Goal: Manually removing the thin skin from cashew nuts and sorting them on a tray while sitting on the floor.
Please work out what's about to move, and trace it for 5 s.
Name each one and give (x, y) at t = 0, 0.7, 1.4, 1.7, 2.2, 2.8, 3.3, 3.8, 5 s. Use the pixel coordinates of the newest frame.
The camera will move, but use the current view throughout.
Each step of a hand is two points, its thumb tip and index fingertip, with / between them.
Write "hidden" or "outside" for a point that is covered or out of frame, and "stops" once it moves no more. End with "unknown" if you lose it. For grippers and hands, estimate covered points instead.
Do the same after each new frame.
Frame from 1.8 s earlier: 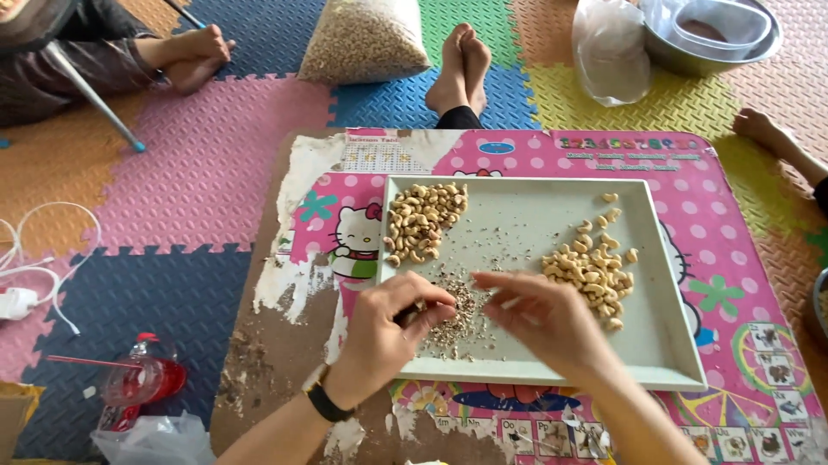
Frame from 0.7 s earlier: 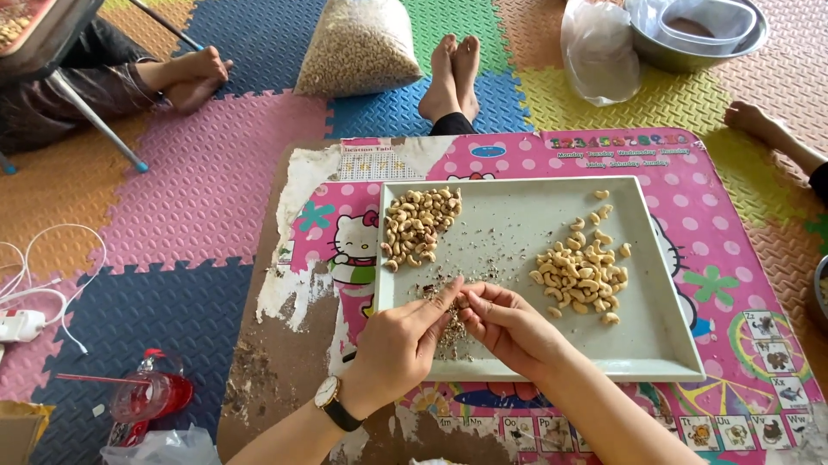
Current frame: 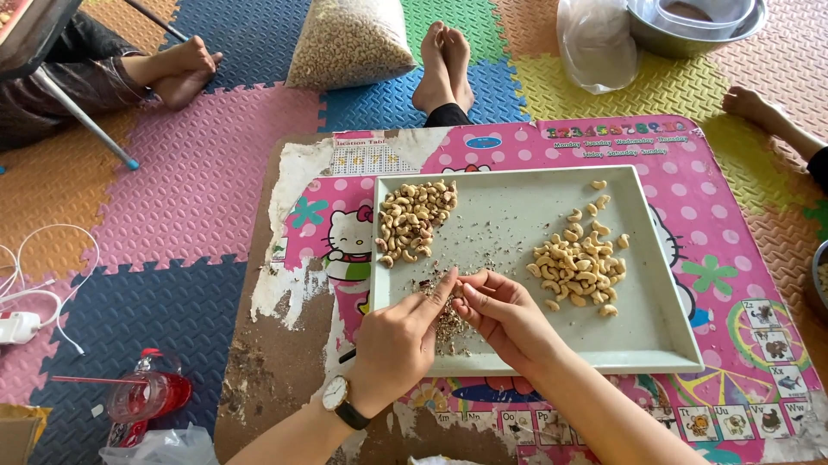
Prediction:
small black-handled peeling knife: (399, 324) (396, 321) (396, 322) (396, 322) (399, 323) (403, 320) (402, 312) (404, 309) (346, 296)
left hand: (425, 313)/(453, 264) (429, 307)/(458, 272) (421, 306)/(449, 271) (426, 312)/(454, 273) (428, 316)/(456, 280) (425, 309)/(453, 274) (425, 301)/(440, 269) (435, 302)/(446, 279) (374, 270)/(386, 283)
right hand: (471, 292)/(465, 285) (476, 292)/(464, 289) (467, 295)/(456, 282) (470, 287)/(458, 282) (466, 291)/(457, 284) (466, 288)/(459, 281) (466, 293)/(461, 277) (475, 290)/(464, 270) (401, 260)/(405, 257)

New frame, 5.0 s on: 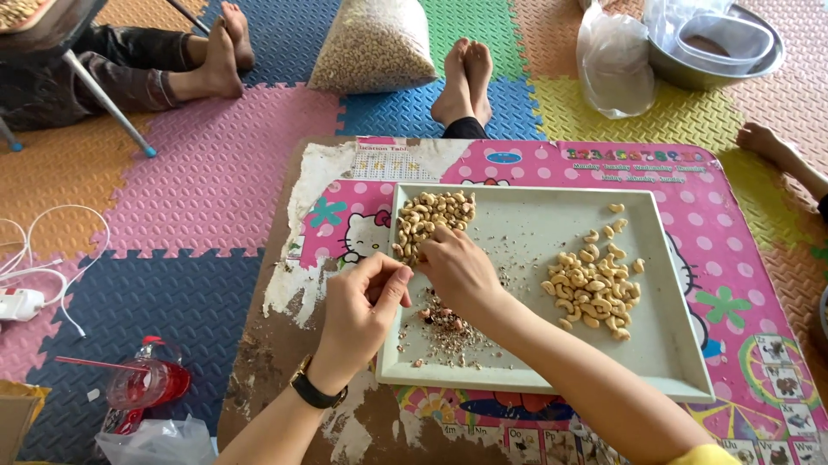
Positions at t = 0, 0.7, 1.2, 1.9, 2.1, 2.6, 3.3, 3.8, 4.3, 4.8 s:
small black-handled peeling knife: (375, 292) (424, 327) (422, 324) stops
left hand: (405, 268)/(414, 283) (459, 320)/(473, 278) (464, 321)/(483, 281) (461, 323)/(484, 285) (451, 322)/(482, 282) (449, 314)/(476, 282) (453, 316)/(479, 279) (462, 320)/(487, 281) (454, 317)/(483, 279) (460, 320)/(487, 281)
right hand: (422, 262)/(426, 260) (494, 298)/(475, 283) (494, 302)/(479, 294) (493, 303)/(479, 298) stops

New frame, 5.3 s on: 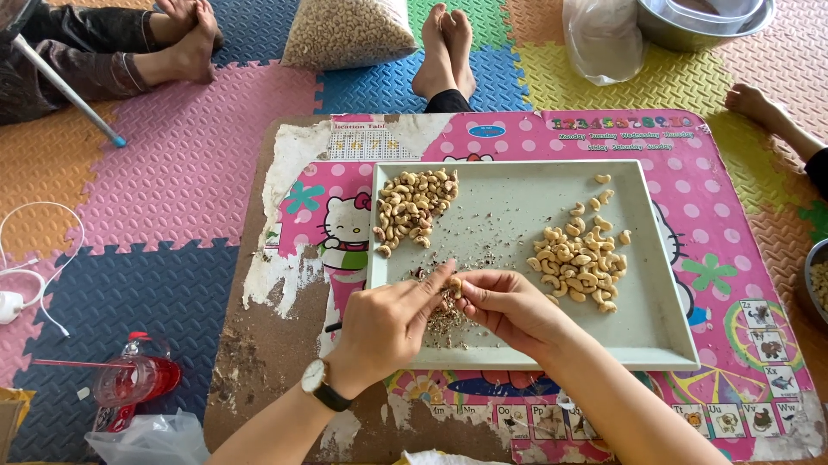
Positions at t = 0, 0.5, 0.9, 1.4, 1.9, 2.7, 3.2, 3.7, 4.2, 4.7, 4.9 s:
small black-handled peeling knife: (392, 307) (393, 312) (385, 303) (394, 324) (388, 317) stops
cashew nut: (454, 284) (446, 296) (448, 298) (451, 301) (454, 292) stops
left hand: (434, 295)/(450, 257) (430, 301)/(455, 269) (410, 281)/(425, 251) (435, 310)/(454, 278) (427, 309)/(450, 266) (418, 309)/(448, 268) (413, 313)/(450, 267) (414, 316)/(452, 268) (418, 303)/(449, 267) (411, 317)/(453, 271) (412, 315)/(453, 268)
right hand: (468, 290)/(454, 280) (460, 303)/(455, 280) (444, 337)/(436, 329) (462, 310)/(454, 286) (472, 294)/(455, 284) (470, 291)/(460, 288) (469, 291)/(457, 286) (468, 291)/(461, 287) stops

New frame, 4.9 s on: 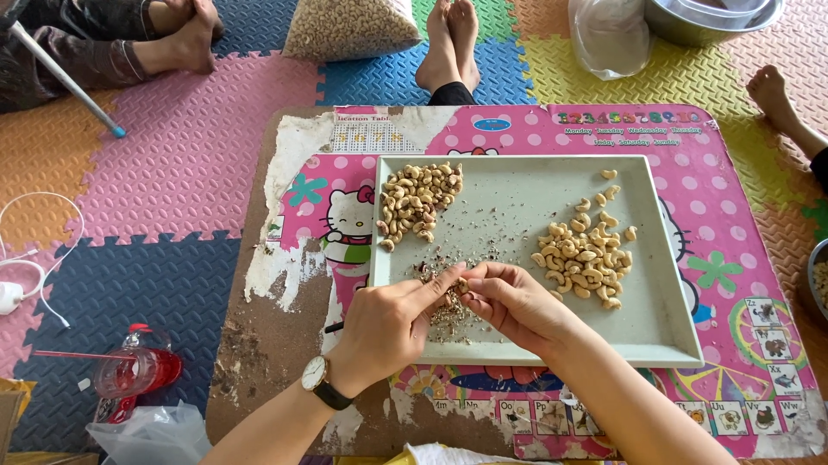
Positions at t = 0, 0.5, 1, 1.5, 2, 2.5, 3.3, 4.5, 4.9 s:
left hand: (419, 306)/(461, 259) (428, 291)/(454, 258) (437, 298)/(447, 263) (441, 303)/(466, 257) (432, 288)/(460, 255) (447, 293)/(472, 260) (443, 294)/(468, 264) (439, 300)/(463, 256) (428, 298)/(457, 256)

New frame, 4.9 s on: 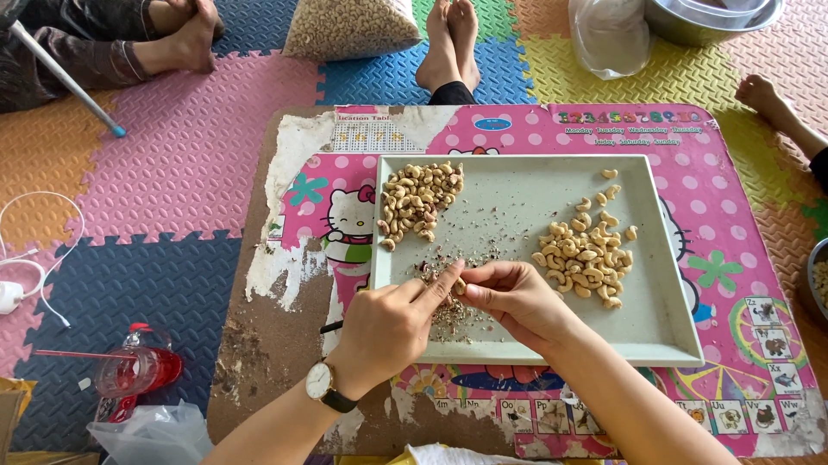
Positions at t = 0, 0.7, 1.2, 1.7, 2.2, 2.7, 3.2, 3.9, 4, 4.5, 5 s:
cashew nut: (459, 285) (465, 278) (462, 286) (466, 291) (467, 291) (466, 290) (468, 291) (462, 269) (461, 273) stops
left hand: (428, 297)/(457, 256) (437, 299)/(463, 257) (438, 298)/(462, 257) (434, 306)/(469, 261) (434, 291)/(465, 260) (432, 304)/(468, 259) (430, 304)/(469, 260) (442, 286)/(460, 251) (446, 286)/(462, 248) (433, 283)/(458, 254) (442, 285)/(460, 247)
right hand: (473, 290)/(465, 278) (479, 274)/(465, 264) (472, 288)/(464, 282) (477, 285)/(464, 279) (477, 282)/(469, 288) (475, 283)/(463, 279) (476, 282)/(462, 277) (469, 277)/(466, 259) (470, 280)/(466, 262) (464, 281)/(464, 266) (459, 289)/(462, 265)

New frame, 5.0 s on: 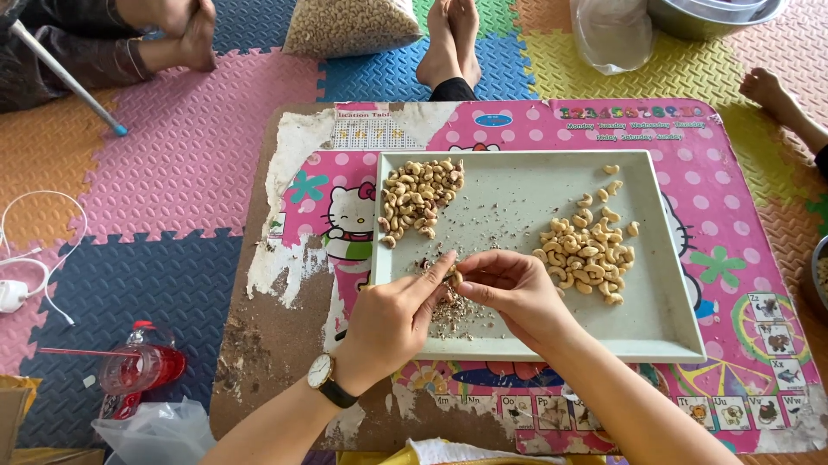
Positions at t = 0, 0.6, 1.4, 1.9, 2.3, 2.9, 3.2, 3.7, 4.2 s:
small black-handled peeling knife: (395, 304) (397, 305) (395, 304) (394, 307) (395, 306) (406, 308) (406, 304) (389, 267) (378, 273)
left hand: (442, 286)/(460, 248) (439, 289)/(461, 251) (434, 290)/(461, 259) (438, 288)/(463, 251) (434, 282)/(455, 257) (445, 287)/(443, 320) (443, 284)/(440, 304) (405, 262)/(397, 268) (402, 259)/(402, 275)
right hand: (459, 290)/(461, 266) (456, 292)/(461, 266) (455, 296)/(461, 270) (459, 292)/(456, 271) (459, 295)/(458, 270) (456, 300)/(453, 271) (455, 297)/(446, 272) (576, 262)/(585, 238) (419, 234)/(416, 230)

